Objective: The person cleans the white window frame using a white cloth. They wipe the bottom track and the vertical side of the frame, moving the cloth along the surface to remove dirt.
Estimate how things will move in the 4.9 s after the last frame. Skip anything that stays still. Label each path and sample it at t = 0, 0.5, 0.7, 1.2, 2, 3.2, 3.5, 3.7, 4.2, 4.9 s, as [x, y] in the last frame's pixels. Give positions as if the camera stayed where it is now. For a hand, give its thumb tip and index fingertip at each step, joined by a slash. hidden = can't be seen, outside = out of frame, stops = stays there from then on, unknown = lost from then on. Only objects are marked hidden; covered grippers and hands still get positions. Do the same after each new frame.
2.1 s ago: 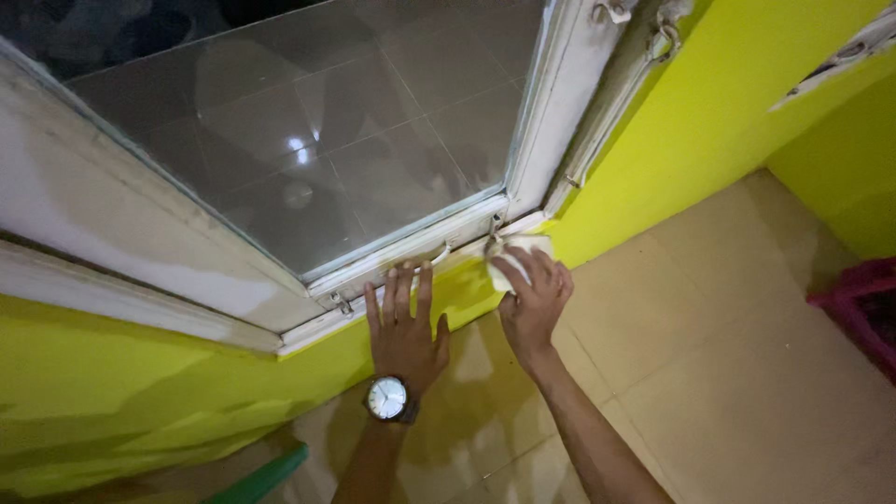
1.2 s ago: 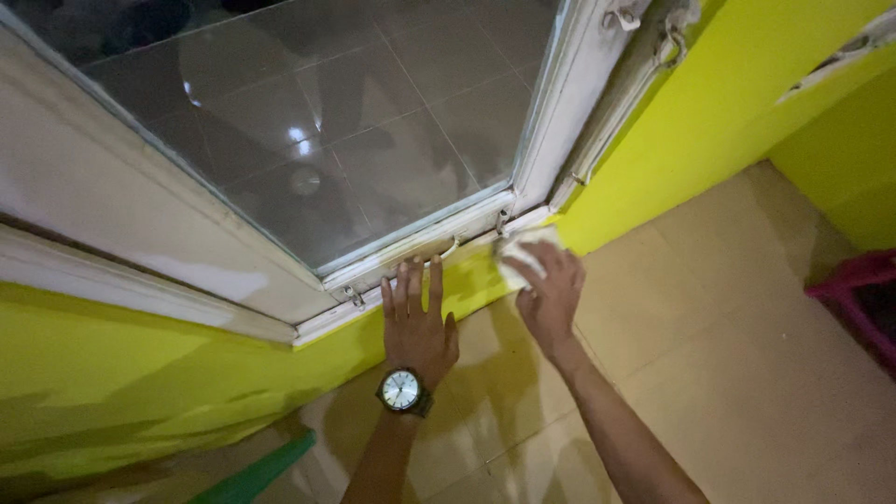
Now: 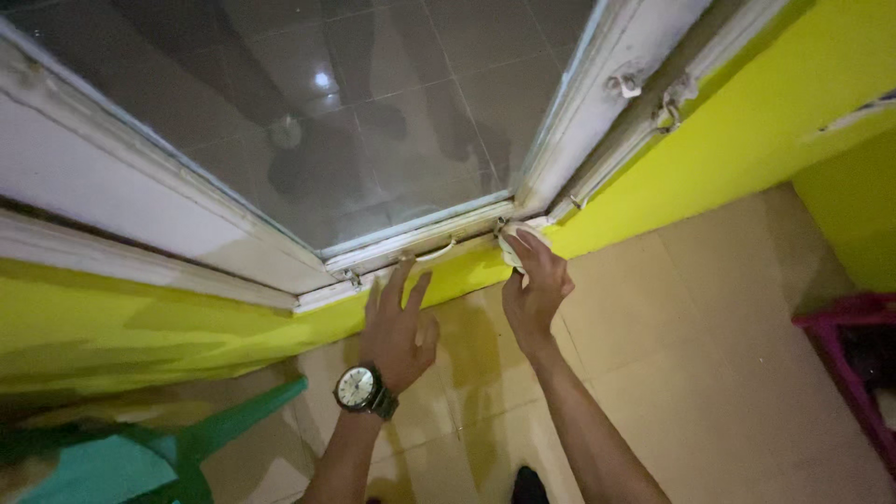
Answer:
white cloth: [519, 244] [512, 256] [515, 238] [489, 240] [531, 260] [520, 260] [523, 257] [493, 270] [485, 267] [435, 274]
left hand: [428, 319]/[424, 273] [436, 330]/[426, 287] [435, 333]/[426, 292] [435, 340]/[424, 297] [439, 346]/[427, 301] [435, 349]/[421, 307] [422, 334]/[411, 276] [425, 332]/[414, 271] [420, 335]/[403, 288] [383, 363]/[359, 325]
right hand: [520, 277]/[510, 237] [517, 267]/[523, 238] [514, 254]/[517, 225] [500, 271]/[486, 235] [530, 261]/[542, 240] [519, 288]/[498, 259] [521, 285]/[500, 259] [500, 299]/[472, 278] [487, 297]/[462, 270] [440, 302]/[414, 275]

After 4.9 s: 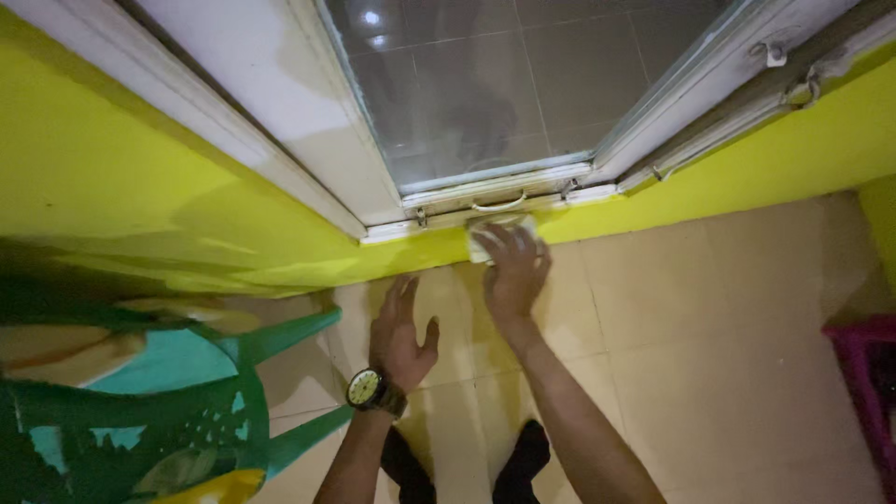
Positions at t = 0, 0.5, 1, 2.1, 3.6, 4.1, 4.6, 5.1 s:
white cloth: [500, 237] [466, 233] [466, 231] [452, 225] [570, 214] [603, 226] [620, 231] [588, 211]
left hand: [432, 321]/[413, 276] [400, 329]/[376, 290] [391, 326]/[366, 290] [380, 323]/[354, 290] [395, 320]/[371, 283] [438, 316]/[413, 277] [473, 316]/[451, 277] [476, 320]/[452, 274]
right hand: [499, 268]/[478, 233] [464, 266]/[445, 230] [467, 260]/[446, 228] [456, 254]/[433, 221] [577, 236]/[557, 208] [600, 233]/[608, 210] [620, 234]/[632, 206] [593, 235]/[595, 194]

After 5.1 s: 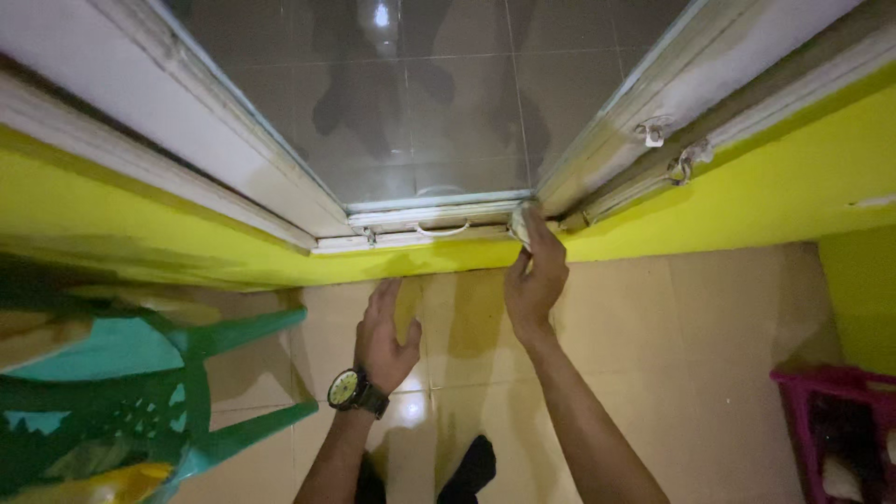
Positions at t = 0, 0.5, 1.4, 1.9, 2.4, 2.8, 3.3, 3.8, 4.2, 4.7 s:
white cloth: [524, 225] [514, 205] [419, 207] [438, 210] [469, 209] [442, 226] [497, 246] [487, 256] [499, 245] [473, 245]
left hand: [414, 322]/[395, 276] [389, 322]/[368, 282] [345, 321]/[324, 280] [349, 320]/[329, 281] [350, 323]/[328, 285] [365, 326]/[345, 288] [391, 327]/[374, 287] stops
right hand: [529, 249]/[528, 210] [507, 240]/[498, 196] [419, 238]/[393, 210] [435, 239]/[411, 207] [464, 238]/[445, 204] [453, 259]/[434, 222] [495, 264]/[502, 240] [484, 291]/[473, 253] [500, 280]/[480, 246] [475, 252]/[482, 228]

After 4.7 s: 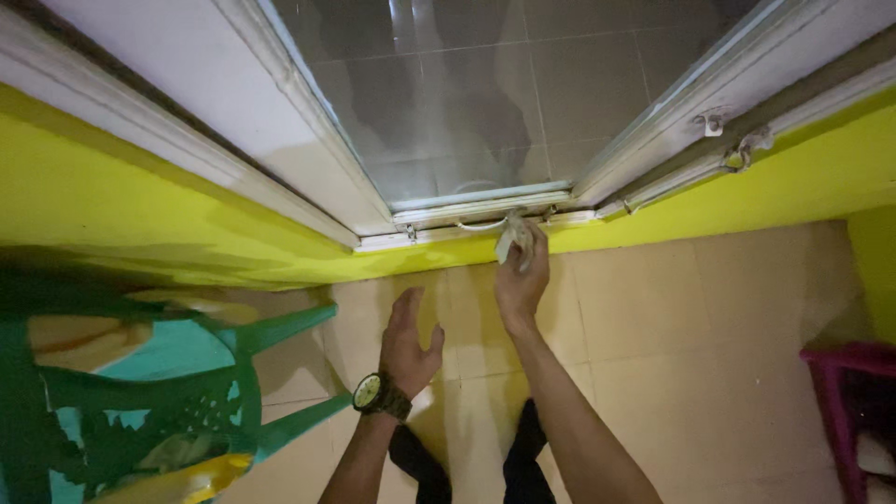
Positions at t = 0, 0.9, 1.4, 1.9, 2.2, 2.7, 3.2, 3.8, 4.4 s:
white cloth: [515, 241] [510, 232] [513, 230] [510, 237] [513, 239] [493, 256] [519, 245] [532, 247] [488, 255]
right hand: [516, 248]/[524, 224] [509, 262]/[482, 235] [510, 263]/[488, 231] [513, 256]/[513, 227] [512, 244]/[527, 228] [496, 260]/[510, 236] [517, 254]/[532, 225] [534, 278]/[527, 239] [490, 280]/[479, 238]

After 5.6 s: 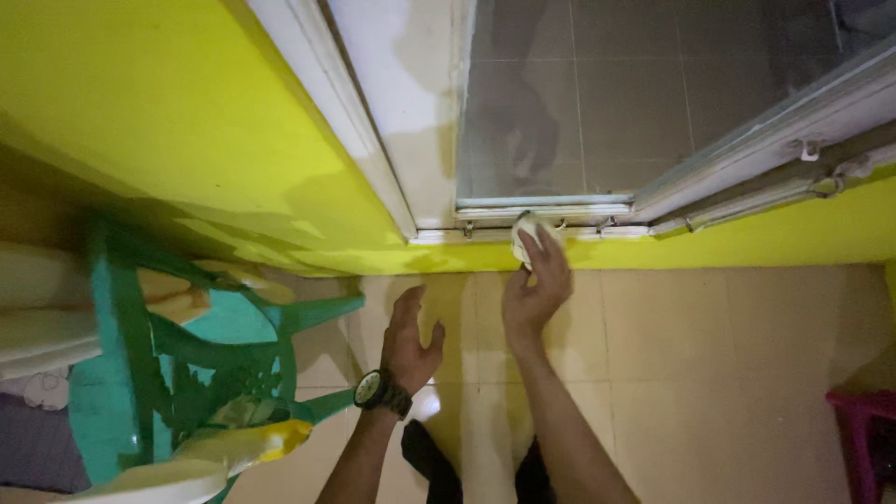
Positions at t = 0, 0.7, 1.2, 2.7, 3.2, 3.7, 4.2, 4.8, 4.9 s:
white cloth: [533, 238] [587, 223] [568, 225] [486, 255] [478, 244] [471, 246] [497, 243] [487, 251] [485, 251]
right hand: [528, 267]/[524, 233] [579, 260]/[571, 218] [562, 257]/[545, 220] [492, 262]/[494, 234] [486, 282]/[468, 242] [484, 275]/[467, 242] [501, 273]/[487, 231] [487, 256]/[493, 228] [485, 255]/[492, 227]

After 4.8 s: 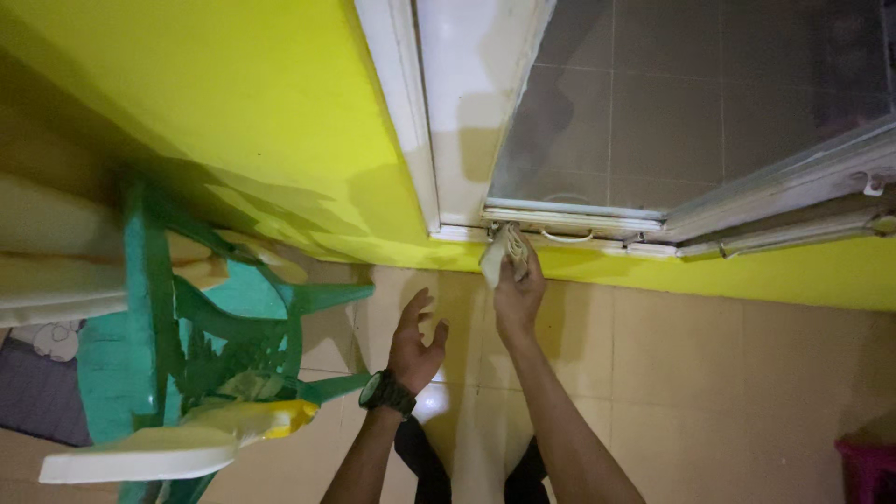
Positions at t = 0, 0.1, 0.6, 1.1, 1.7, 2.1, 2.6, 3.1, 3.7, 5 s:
white cloth: [505, 255] [503, 255] [512, 261] [522, 260] [584, 265] [589, 281] [562, 281] [615, 287] [602, 288] [617, 280]
left hand: [445, 326]/[426, 290] [444, 325]/[424, 289] [446, 326]/[427, 289] [451, 324]/[433, 288] [462, 325]/[444, 286] [484, 322]/[476, 283] [504, 321]/[518, 268] [505, 320]/[522, 262] stops
right hand: [505, 260]/[513, 233] [502, 259]/[513, 231] [512, 268]/[524, 246] [522, 270]/[528, 245] [571, 293]/[562, 257] [585, 305]/[588, 269] [564, 286]/[581, 263] [615, 288]/[634, 268] [599, 293]/[613, 273] [607, 285]/[624, 268]

